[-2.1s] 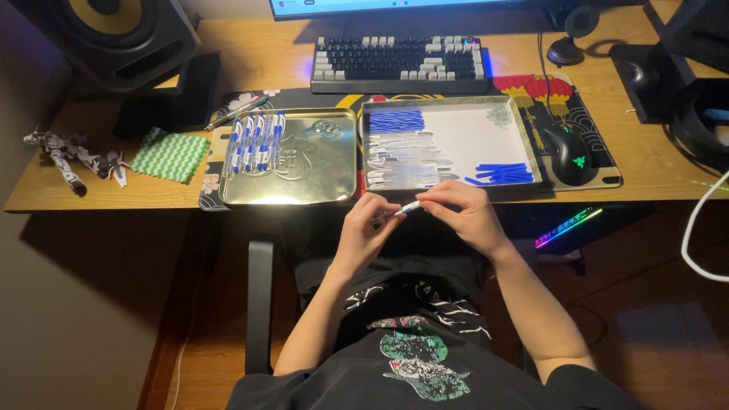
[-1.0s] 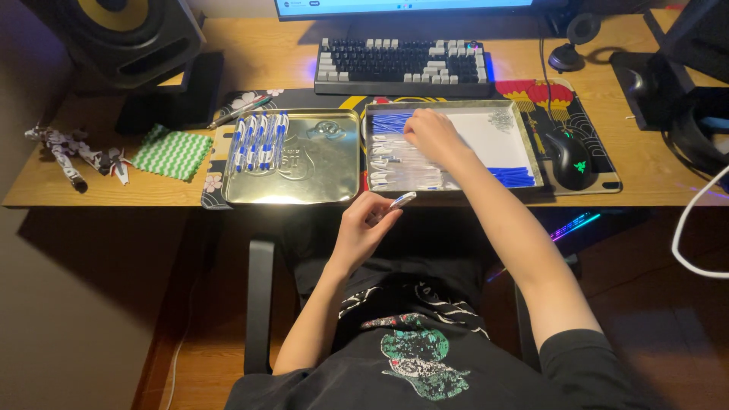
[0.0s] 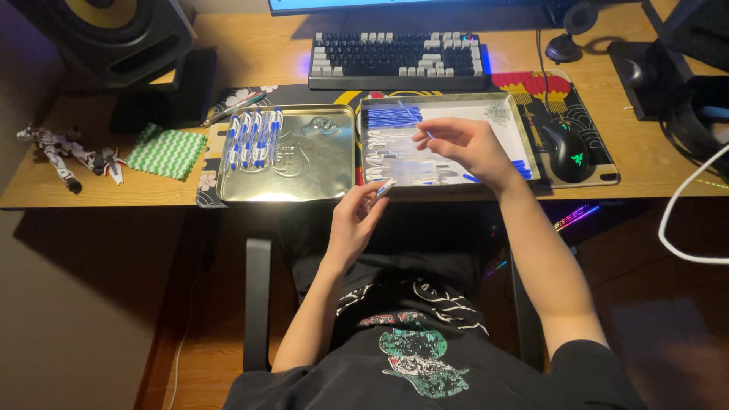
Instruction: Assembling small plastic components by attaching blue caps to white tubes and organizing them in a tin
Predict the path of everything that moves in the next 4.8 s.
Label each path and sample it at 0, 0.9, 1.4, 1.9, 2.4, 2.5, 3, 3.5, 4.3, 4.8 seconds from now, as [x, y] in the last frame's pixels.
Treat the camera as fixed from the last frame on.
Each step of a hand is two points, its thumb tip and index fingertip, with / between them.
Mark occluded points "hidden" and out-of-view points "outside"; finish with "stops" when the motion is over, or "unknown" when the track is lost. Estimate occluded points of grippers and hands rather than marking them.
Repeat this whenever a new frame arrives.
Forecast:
thin blue ink refill: [428, 134] [419, 165] hidden hidden hidden hidden hidden hidden hidden hidden
blue plastic cap: hidden hidden hidden [489, 156] [487, 147] [490, 145] [433, 150] [400, 175] [401, 178] [402, 182]
right hand: [427, 147]/[420, 126] [457, 132]/[428, 152] [464, 152]/[460, 152] [494, 158]/[495, 159] [491, 153]/[491, 151] [494, 150]/[493, 144] [432, 149]/[430, 138] [407, 168]/[403, 157] [404, 177]/[401, 166] [405, 182]/[403, 171]

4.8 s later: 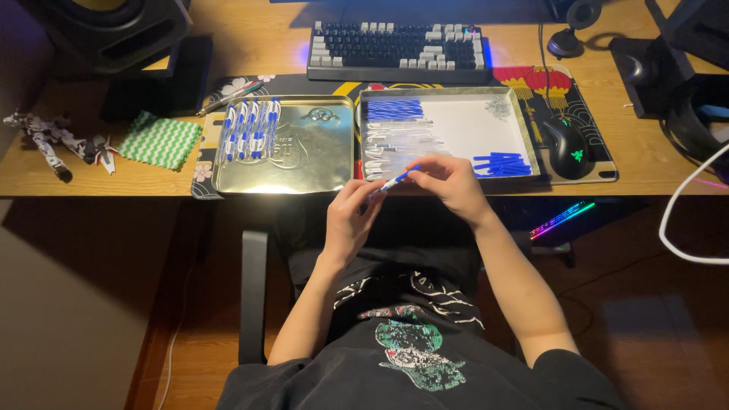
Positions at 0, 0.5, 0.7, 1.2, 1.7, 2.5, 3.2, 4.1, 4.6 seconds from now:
clear pen barrel with white clip: [377, 192] [379, 197] [393, 206] [396, 203] [393, 205] [386, 202] [385, 199] [307, 153] [304, 138]
blue plastic cap: [404, 175] [420, 189] [427, 201] [426, 198] [428, 203] [419, 194] [415, 191] hidden hidden
left hand: [384, 195]/[388, 183] [388, 195]/[395, 190] [404, 207]/[409, 200] [410, 207]/[415, 190] [406, 206]/[408, 202] [402, 204]/[404, 193] [397, 202]/[398, 193] [306, 164]/[304, 152] [295, 151]/[297, 151]
right hand: [407, 175]/[405, 165] [431, 177]/[439, 135] [415, 211]/[424, 151] [456, 201]/[460, 151] [456, 192]/[448, 164] [457, 199]/[453, 157] [433, 215]/[418, 172] [412, 211]/[416, 174] [413, 207]/[419, 172]

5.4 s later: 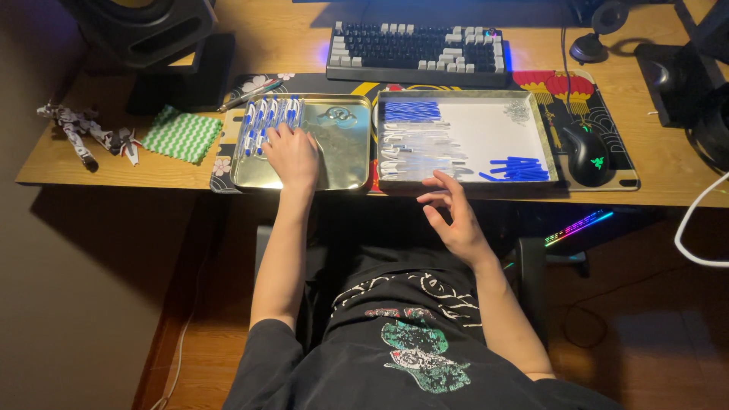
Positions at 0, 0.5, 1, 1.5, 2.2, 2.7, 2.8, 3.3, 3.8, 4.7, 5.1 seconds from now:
clear pen barrel with white clip: hidden hidden hidden hidden [416, 135] [389, 122] [389, 122] [384, 125] [384, 139] [420, 167] [420, 164]
small metal spring: hidden hidden hidden hidden hidden hidden hidden hidden [492, 123] [444, 158] [446, 157]
left hand: [308, 138]/[299, 141] [319, 136]/[310, 129] [405, 152]/[409, 143] [409, 148]/[407, 152] [409, 134]/[425, 118] [386, 121]/[395, 97] [387, 121]/[390, 95] [377, 106]/[361, 75] [390, 116]/[401, 103] [431, 177]/[440, 161] [424, 171]/[419, 125]
right hand: [427, 209]/[437, 173] [430, 207]/[434, 176] [427, 208]/[419, 211] [469, 177]/[461, 183] [495, 138]/[516, 123] [508, 131]/[516, 128] [513, 131]/[516, 126] [507, 146]/[504, 137] [493, 130]/[492, 123] [442, 160]/[446, 152] [446, 159]/[450, 151]

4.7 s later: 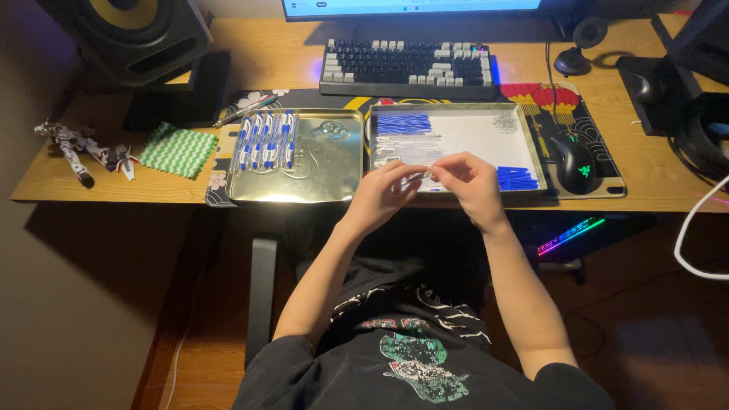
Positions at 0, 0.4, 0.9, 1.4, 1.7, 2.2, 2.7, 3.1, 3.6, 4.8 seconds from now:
clear pen barrel with white clip: [408, 178] [408, 174] [408, 174] [393, 172] [392, 173] [387, 174] [387, 173] [378, 165] [377, 164] [392, 165]
thin blue ink refill: hidden hidden hidden hidden hidden hidden hidden hidden [406, 132] [465, 121]
left hand: [419, 187]/[427, 171] [413, 181]/[406, 137] [416, 179]/[408, 135] [402, 175]/[393, 140] [402, 176]/[395, 144] [396, 176]/[392, 147] [396, 175]/[392, 145] [387, 168]/[380, 140] [385, 167]/[379, 139] [400, 170]/[392, 132]
right hand: [429, 171]/[434, 162] [433, 169]/[437, 161] [430, 172]/[432, 163] [459, 122]/[455, 114] [444, 126]/[440, 126] [427, 141]/[430, 133] [429, 134]/[429, 129] [427, 144]/[428, 138] [430, 135]/[430, 129] [504, 104]/[508, 103]

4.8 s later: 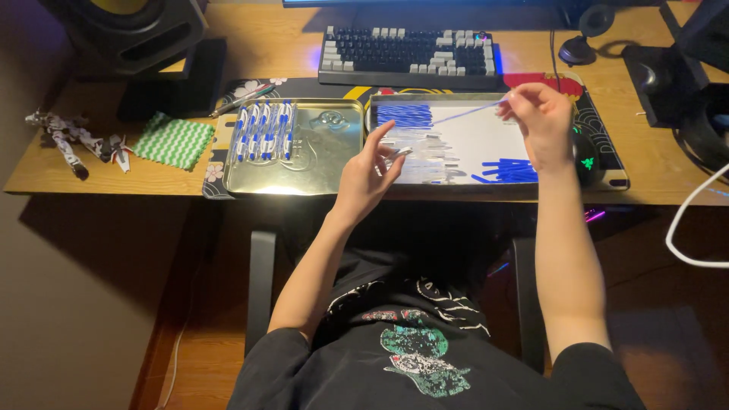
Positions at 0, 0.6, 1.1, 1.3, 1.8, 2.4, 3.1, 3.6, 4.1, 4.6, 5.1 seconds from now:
clear pen barrel with white clip: [392, 157] [392, 159] [389, 157] [389, 158] [391, 159] [394, 161] [395, 163] [399, 164] [402, 171] stops
thin blue ink refill: [467, 112] [449, 136] [451, 134] [449, 135] hidden hidden hidden hidden hidden hidden hidden
blue plastic cap: hidden hidden hidden hidden hidden [511, 159] [500, 131] [462, 146] [440, 153] [437, 155] [431, 161]
left hand: [400, 162]/[392, 123] [401, 164]/[390, 120] [398, 163]/[385, 120] [401, 162]/[389, 120] [401, 162]/[391, 125] [403, 166]/[396, 129] [407, 167]/[399, 131] [410, 169]/[405, 132] [417, 173]/[413, 136] stops
right hand: [508, 94]/[512, 93] [487, 117]/[491, 115] [490, 116]/[491, 114] [489, 116]/[490, 113] [483, 136]/[480, 128] [509, 155]/[508, 158] [502, 141]/[497, 126] [468, 139]/[468, 129] [453, 147]/[452, 137] [444, 154]/[445, 144] [433, 161]/[431, 151]

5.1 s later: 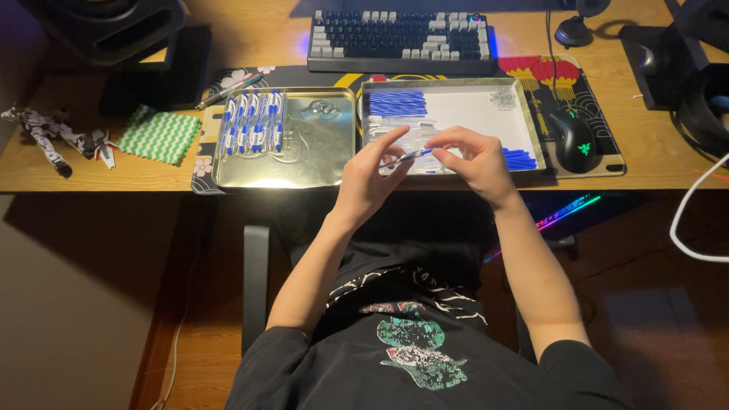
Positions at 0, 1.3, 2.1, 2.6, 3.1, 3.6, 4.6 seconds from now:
clear pen barrel with white clip: [395, 162] [408, 174] [412, 182] [384, 163] [423, 175] [381, 150] [311, 121]
blue plastic cap: [426, 151] [439, 167] [441, 178] [409, 151] hidden hidden hidden
left hand: [409, 162]/[407, 128] [420, 178]/[423, 171] [429, 186]/[429, 177] [402, 164]/[398, 153] [429, 191]/[439, 158] [367, 170]/[386, 141] [314, 124]/[314, 127]
right hand: [429, 152]/[426, 141] [470, 155]/[461, 117] [448, 182]/[447, 122] [485, 166]/[484, 116] [446, 181]/[441, 127] [475, 174]/[476, 126] [523, 171]/[512, 145]

